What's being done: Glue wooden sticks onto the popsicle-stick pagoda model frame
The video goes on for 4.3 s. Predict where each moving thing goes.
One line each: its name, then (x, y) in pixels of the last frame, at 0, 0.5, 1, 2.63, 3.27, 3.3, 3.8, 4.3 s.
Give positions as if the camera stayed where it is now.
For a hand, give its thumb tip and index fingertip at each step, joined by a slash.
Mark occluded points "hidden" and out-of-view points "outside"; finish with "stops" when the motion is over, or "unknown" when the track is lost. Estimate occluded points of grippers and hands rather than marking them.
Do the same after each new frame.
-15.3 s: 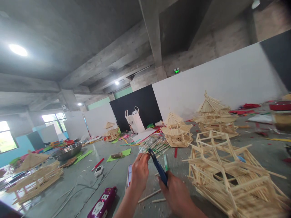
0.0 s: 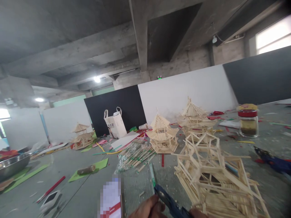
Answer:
blue cutting pliers: hidden hidden (169, 202) (167, 206) (166, 208) (167, 207) (163, 198) outside

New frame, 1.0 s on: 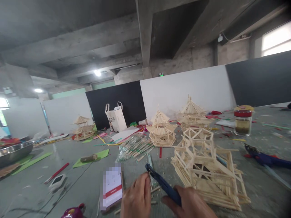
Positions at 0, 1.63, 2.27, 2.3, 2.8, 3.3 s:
blue cutting pliers: (165, 185) (163, 188) (162, 188) (163, 187) (160, 181) (167, 197)
left hand: (147, 181)/(150, 177) (147, 178)/(149, 187) (142, 183)/(146, 185) (142, 183)/(146, 185) (142, 182)/(145, 177) (142, 179)/(149, 187)
right hand: (166, 197)/(173, 207) (166, 203)/(171, 210) (164, 202)/(172, 213) (164, 201)/(172, 212) (162, 195)/(173, 207) (170, 208)/outside

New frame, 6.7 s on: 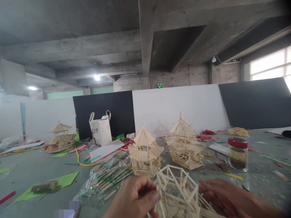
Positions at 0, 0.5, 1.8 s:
short wooden stick: (166, 181) (178, 185) (178, 184)
unfinished roofless stick pagoda frame: (180, 203) (176, 197) (176, 196)
left hand: (163, 191)/(157, 197) (175, 183)/(173, 183) (172, 183)/(170, 185)
right hand: (203, 180)/(200, 194) (198, 181)/(201, 204) (199, 187)/(209, 206)

